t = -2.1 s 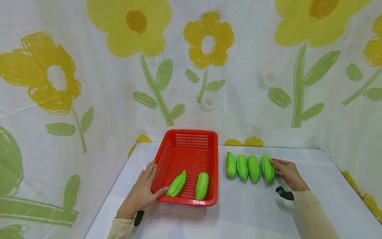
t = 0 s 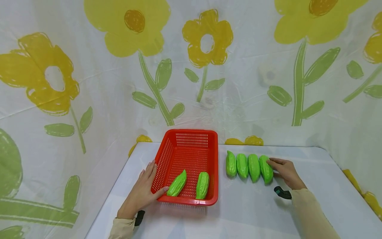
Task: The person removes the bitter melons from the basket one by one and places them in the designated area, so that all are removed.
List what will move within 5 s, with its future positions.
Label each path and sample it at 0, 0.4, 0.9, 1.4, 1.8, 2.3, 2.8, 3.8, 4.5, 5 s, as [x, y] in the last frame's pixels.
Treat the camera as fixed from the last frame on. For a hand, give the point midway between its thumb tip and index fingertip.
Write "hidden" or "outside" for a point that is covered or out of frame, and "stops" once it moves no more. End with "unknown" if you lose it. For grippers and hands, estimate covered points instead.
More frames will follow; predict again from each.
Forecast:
right hand: [269, 160] [269, 160] [273, 156] [269, 150] [258, 145] [236, 140] [219, 139] [187, 150] [183, 159] [182, 166]

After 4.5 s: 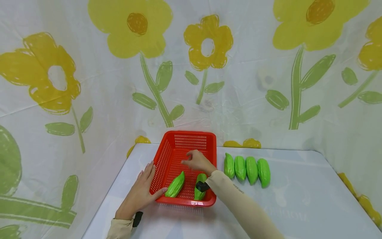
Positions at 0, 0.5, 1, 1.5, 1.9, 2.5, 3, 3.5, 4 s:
green bitter melon: [175, 185] [175, 185] [175, 185] [175, 185] [175, 186] [175, 185] [174, 181] [174, 176] [177, 170]
right hand: [182, 160] [180, 167] [177, 173] [176, 178] [177, 175] [175, 175] [174, 174] [174, 168] [179, 160]

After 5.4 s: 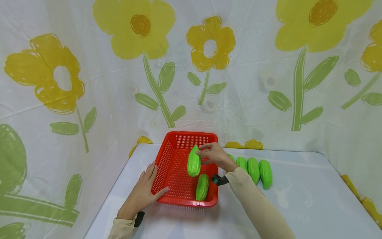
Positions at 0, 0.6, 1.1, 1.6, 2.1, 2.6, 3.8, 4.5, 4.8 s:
green bitter melon: [194, 162] [202, 160] [210, 161] [220, 163] [225, 169] [227, 177] [225, 189] [224, 193] [223, 194]
right hand: [195, 152] [204, 151] [213, 151] [222, 153] [228, 158] [229, 167] [227, 178] [224, 182] [224, 183]

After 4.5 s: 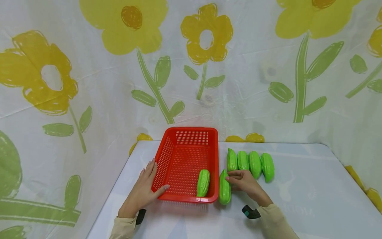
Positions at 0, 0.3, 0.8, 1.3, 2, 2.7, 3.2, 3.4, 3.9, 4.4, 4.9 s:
green bitter melon: [224, 189] [224, 190] [223, 190] [225, 190] [226, 189] [223, 197] stops
right hand: [225, 178] [224, 179] [224, 180] [226, 180] [227, 180] [230, 178] [233, 174] [235, 172] [237, 167] [230, 163] [212, 163]

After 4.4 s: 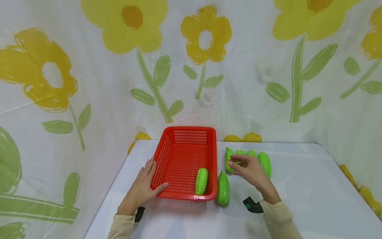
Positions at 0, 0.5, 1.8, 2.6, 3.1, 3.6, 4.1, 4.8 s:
right hand: [228, 161] [211, 161] [189, 161] [191, 168] [193, 170] [195, 174] [195, 175] [192, 174]

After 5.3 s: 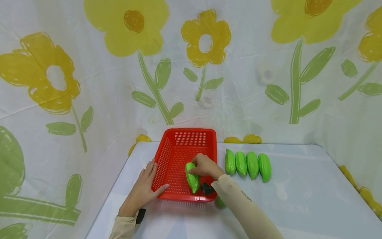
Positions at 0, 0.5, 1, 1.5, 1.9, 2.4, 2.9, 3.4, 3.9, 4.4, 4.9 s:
green bitter melon: [192, 177] [191, 173] [192, 170] [195, 166] [201, 165] [206, 164] [213, 164] [220, 166] [228, 168] [233, 171] [236, 176]
right hand: [189, 173] [188, 164] [190, 161] [196, 157] [201, 156] [207, 155] [214, 154] [221, 156] [229, 159] [234, 162] [237, 167]

